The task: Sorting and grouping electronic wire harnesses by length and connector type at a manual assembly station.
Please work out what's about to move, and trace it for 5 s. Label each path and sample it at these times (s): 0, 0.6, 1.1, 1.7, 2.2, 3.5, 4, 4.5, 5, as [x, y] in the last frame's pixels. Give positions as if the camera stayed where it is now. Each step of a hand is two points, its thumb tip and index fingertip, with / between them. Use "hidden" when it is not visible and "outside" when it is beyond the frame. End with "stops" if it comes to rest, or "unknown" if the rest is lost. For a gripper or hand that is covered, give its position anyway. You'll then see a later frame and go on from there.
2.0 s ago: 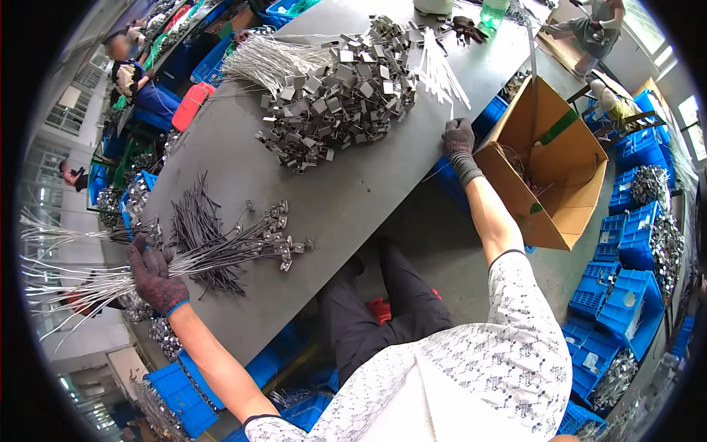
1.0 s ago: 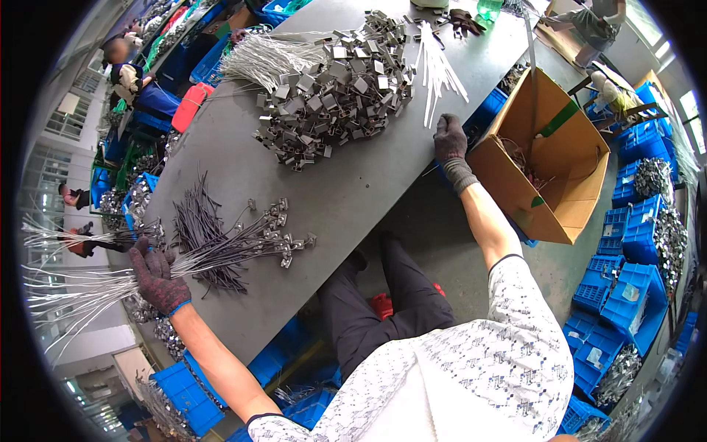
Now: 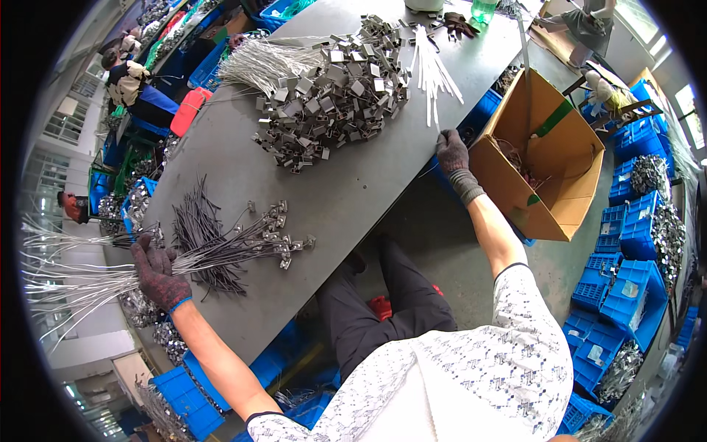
bundle of sleeved wires with metal connectors: [179, 265] [178, 255] [164, 270] [154, 261] [162, 269] [184, 262] [182, 264] [185, 269] [187, 271]
white tie strip: [435, 117] [340, 178] hidden hidden hidden [170, 281] [174, 266] [173, 286] [174, 271]
left hand: [133, 246]/[145, 235] [161, 218]/[158, 210] [153, 244]/[157, 228] [159, 243]/[185, 255] [164, 264]/[177, 260] [145, 251]/[153, 244] [159, 235]/[168, 233] [157, 253]/[164, 237] [174, 254]/[169, 246]
right hand: [441, 133]/[444, 134] [351, 190]/[356, 187] [166, 257]/[172, 248] [188, 310]/[188, 299] [206, 280]/[211, 285] [191, 267]/[193, 258] [162, 236]/[171, 237] [161, 275]/[173, 266] [188, 269]/[173, 266]

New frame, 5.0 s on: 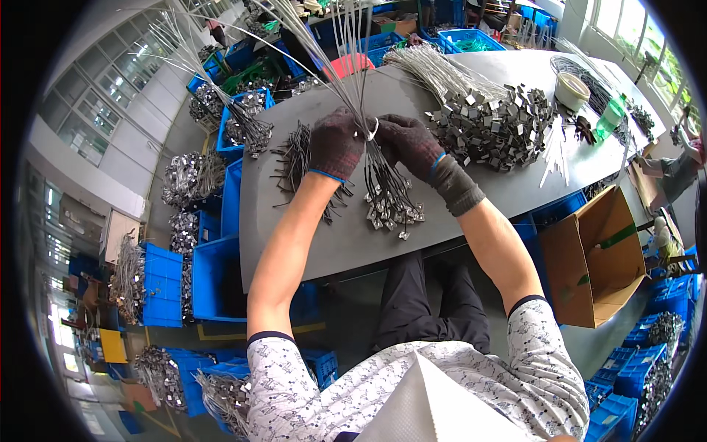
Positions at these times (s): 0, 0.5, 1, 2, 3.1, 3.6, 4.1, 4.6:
bundle of sleeved wires with metal connectors: [369, 144] [375, 139] [377, 148] [376, 143] [255, 205] [198, 218] [200, 180] [207, 114]
white tie strip: [373, 130] [375, 131] [376, 145] [378, 137] [243, 195] hidden hidden hidden
left hand: [366, 125]/[366, 117] [341, 123]/[346, 137] [374, 121]/[381, 118] [372, 136]/[364, 135] [193, 112]/[231, 119] [100, 123]/[115, 134] [158, 126]/[172, 129] [190, 85]/[199, 91]
right hand: [380, 140]/[366, 130] [406, 134]/[408, 130] [383, 125]/[378, 127] [388, 138]/[382, 136] [514, 279]/[513, 276] [498, 268]/[496, 266] [466, 232]/[464, 229] [398, 172]/[399, 168]

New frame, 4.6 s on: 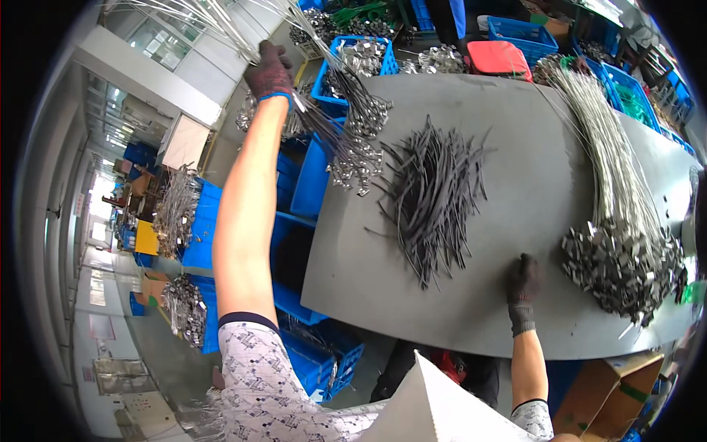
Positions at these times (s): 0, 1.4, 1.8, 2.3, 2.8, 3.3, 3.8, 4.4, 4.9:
bundle of sleeved wires with metal connectors: [296, 102] [332, 72] [341, 89] stops
white wire with metal connector: hidden hidden hidden hidden hidden [597, 323] [562, 376] [521, 402] [522, 417]
black sleeve tube: hidden hidden hidden hidden hidden hidden [537, 304] [535, 281] hidden
left hand: [273, 43]/[288, 53] [326, 54]/[307, 63] [406, 256]/[390, 247] [431, 276]/[428, 280] [442, 293]/[441, 293] [442, 291]/[442, 289] [540, 341]/[540, 340] [556, 323]/[556, 326] [542, 276]/[545, 264]
right hand: [523, 263]/[526, 257] [521, 262]/[525, 254] [521, 264]/[526, 257] [570, 305]/[576, 299] [581, 289]/[582, 284] [578, 343]/[574, 338] outside outside outside

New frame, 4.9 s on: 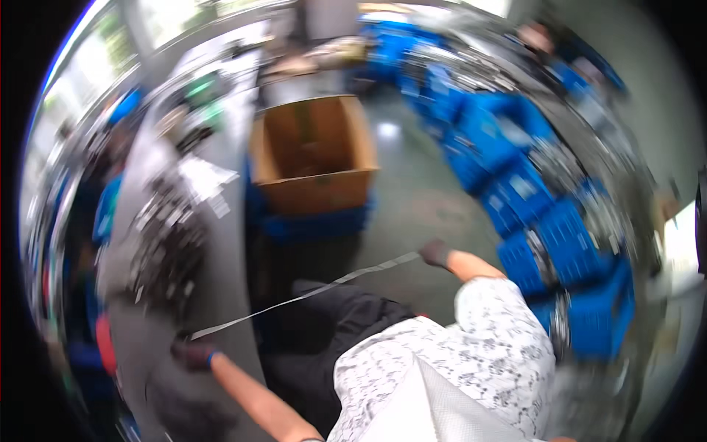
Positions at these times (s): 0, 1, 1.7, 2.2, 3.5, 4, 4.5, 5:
white wire with metal connector: [315, 291] [297, 254] [159, 354] [171, 353] stops
white wire with metal connector: hidden hidden hidden hidden [328, 290] [291, 306] [187, 322] [170, 344]
black sleeve tube: hidden hidden hidden hidden [231, 317] [151, 372] [237, 314] [201, 345]
left hand: [175, 355]/[170, 352] [278, 241]/[285, 237] [230, 350]/[237, 355] [231, 405]/[232, 415] [261, 296]/[265, 295] [176, 341]/[182, 340] [266, 305]/[265, 304] [229, 349]/[232, 350]
right hand: [418, 257]/[418, 256] [347, 265]/[335, 256] [228, 320]/[226, 317] [204, 277]/[187, 271] [427, 283]/[424, 282] [421, 269]/[419, 269] [334, 294]/[327, 290] [220, 334]/[212, 318]

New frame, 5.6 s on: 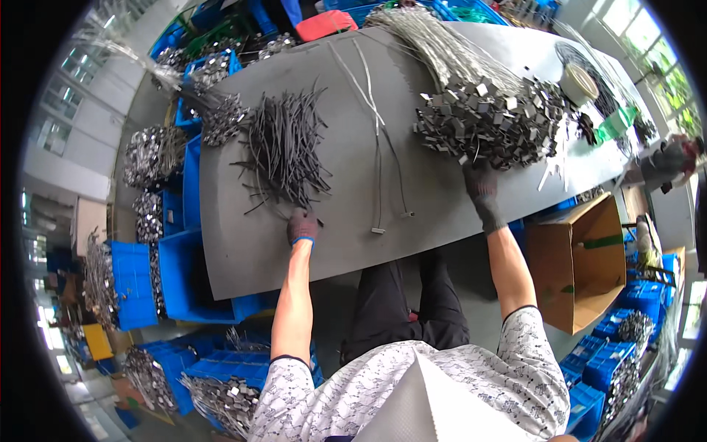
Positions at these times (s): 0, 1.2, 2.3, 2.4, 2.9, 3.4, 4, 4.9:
white wire with metal connector: [476, 155] [469, 271] [387, 115] stops
black sleeve tube: hidden [375, 110] [401, 171] stops
white wire with metal connector: hidden hidden hidden hidden [463, 234] [473, 273] [466, 278] [448, 270]
black sleeve tube: hidden hidden hidden hidden [281, 202] [420, 203] [444, 191] [346, 115]
left hand: [311, 210]/[307, 218] [445, 159]/[448, 168] [315, 213]/[302, 218] [311, 215]/[301, 221] [303, 219]/[301, 223] [449, 227]/[449, 228] [468, 213]/[467, 211] [400, 154]/[404, 156]
right hand: [467, 162]/[472, 166] [476, 377]/[477, 375] [449, 158]/[457, 148] [451, 161]/[459, 153] [468, 301]/[468, 303] [478, 381]/[479, 380] [487, 387]/[487, 389] [489, 372]/[489, 371]

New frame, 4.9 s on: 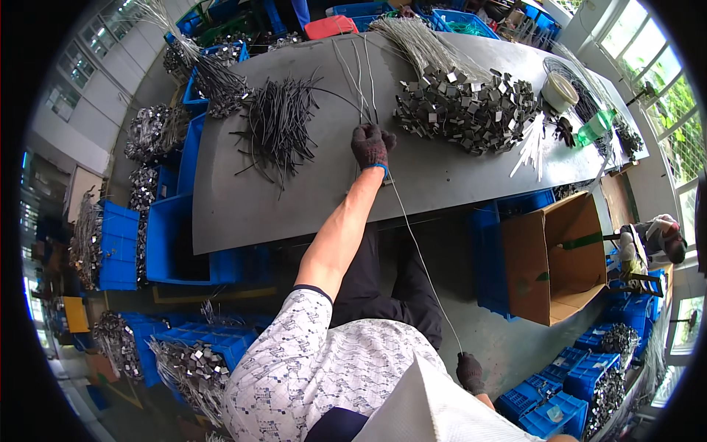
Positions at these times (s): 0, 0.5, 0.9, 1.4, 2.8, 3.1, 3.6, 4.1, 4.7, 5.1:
white wire with metal connector: [414, 241] [385, 107] [356, 108] [364, 95] [364, 95] [364, 95] hidden hidden hidden hidden
black sleeve tube: [328, 93] [410, 168] [368, 152] [380, 156] [380, 156] [380, 156] hidden hidden hidden hidden
white wire with metal connector: hidden hidden hidden hidden [453, 222] [445, 262] [432, 252] [410, 200] [367, 107] [360, 103]
black sleeve tube: hidden hidden hidden hidden [397, 163] [416, 196] [363, 102] [394, 164] [376, 147] [371, 147]
left hand: [370, 124]/[374, 126] [432, 226]/[432, 228] [380, 180]/[383, 183] [274, 199]/[264, 200] [425, 203]/[425, 204] [443, 225]/[442, 228] [399, 124]/[400, 129] [418, 210]/[420, 209] [371, 176]/[370, 173] [268, 189]/[257, 195]
right hand: [461, 360]/[461, 359] [436, 223]/[440, 216] [388, 168]/[401, 158] [420, 136]/[428, 133] [456, 326]/[454, 326] [448, 378]/[446, 373] [463, 370]/[461, 366] [449, 311]/[451, 308] [404, 162]/[411, 157] [406, 123]/[410, 121]

